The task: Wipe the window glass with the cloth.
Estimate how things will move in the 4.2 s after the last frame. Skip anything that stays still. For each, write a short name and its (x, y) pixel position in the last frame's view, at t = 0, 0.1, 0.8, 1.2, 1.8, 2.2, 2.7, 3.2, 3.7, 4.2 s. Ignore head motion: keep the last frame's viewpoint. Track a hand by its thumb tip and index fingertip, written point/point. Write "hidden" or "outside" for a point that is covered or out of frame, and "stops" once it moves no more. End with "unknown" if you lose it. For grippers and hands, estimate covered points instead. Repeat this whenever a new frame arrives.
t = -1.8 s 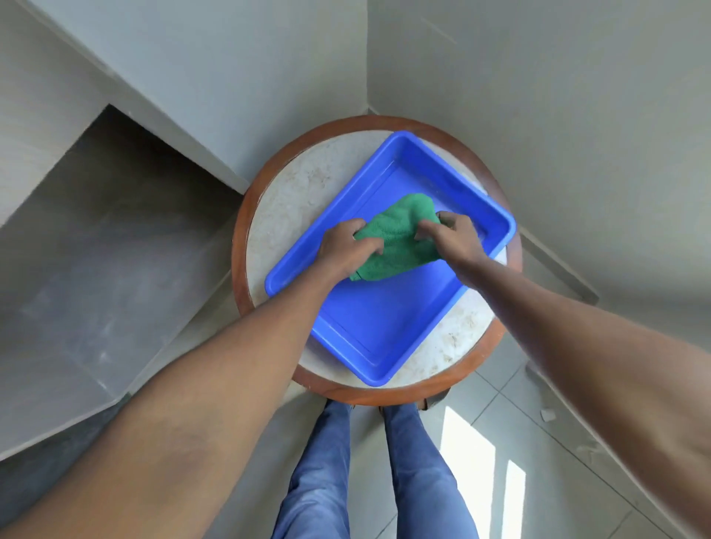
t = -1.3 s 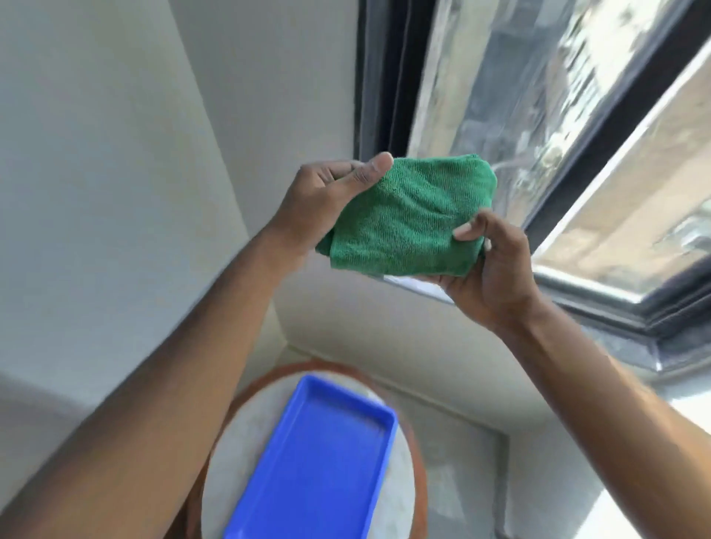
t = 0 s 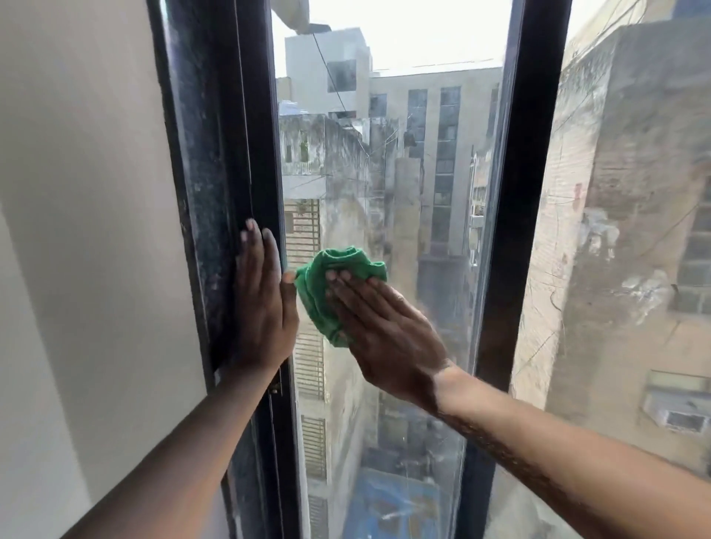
green cloth: (337, 291) (369, 180) (322, 262) (389, 284) (449, 228) (379, 384) (403, 343) (480, 383) (566, 275) (560, 334)
left hand: (281, 268)/(260, 232) (283, 268)/(260, 235) (280, 273)/(261, 238) (284, 272)/(260, 238) (281, 278)/(255, 241) (282, 279)/(256, 239) (285, 267)/(258, 229) (493, 219)/(488, 157) (510, 224)/(515, 165) (506, 227)/(517, 166)
right hand: (357, 300)/(341, 251) (360, 238)/(362, 182) (360, 268)/(338, 226) (389, 302)/(400, 244) (421, 272)/(454, 214) (416, 399)/(387, 357) (431, 367)/(399, 337) (528, 413)/(496, 379) (547, 312)/(539, 265) (568, 376)/(552, 325)

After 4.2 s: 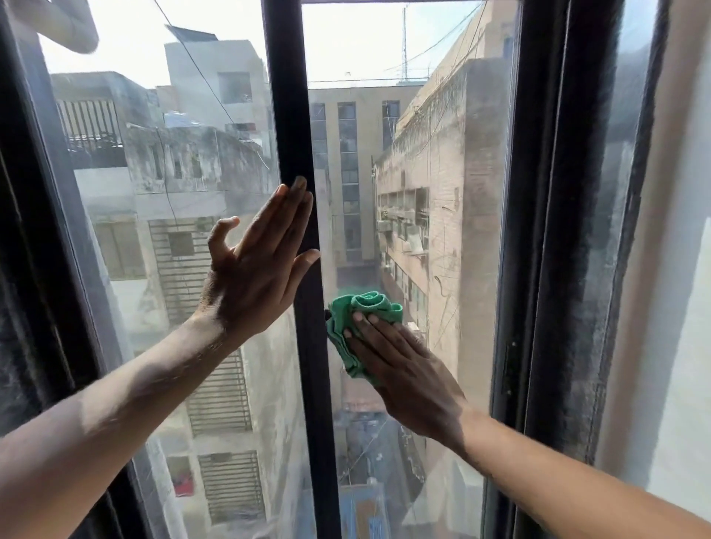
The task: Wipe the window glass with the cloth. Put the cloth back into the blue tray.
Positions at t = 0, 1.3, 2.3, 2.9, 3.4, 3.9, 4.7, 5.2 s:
green cloth: (361, 330) (372, 408) (458, 344) (464, 362) (451, 181) (455, 365) (292, 420) outside
left hand: (299, 244)/(292, 192) (295, 250)/(288, 198) (292, 255)/(281, 204) (294, 254)/(281, 202) (296, 250)/(284, 200) (295, 252)/(282, 201) (238, 340)/(287, 379) outside
right hand: (379, 363)/(358, 322) (370, 451)/(368, 404) (419, 342)/(469, 335) (420, 370)/(470, 352) (393, 226)/(427, 181) (418, 378)/(461, 355) (317, 357)/(285, 373) outside

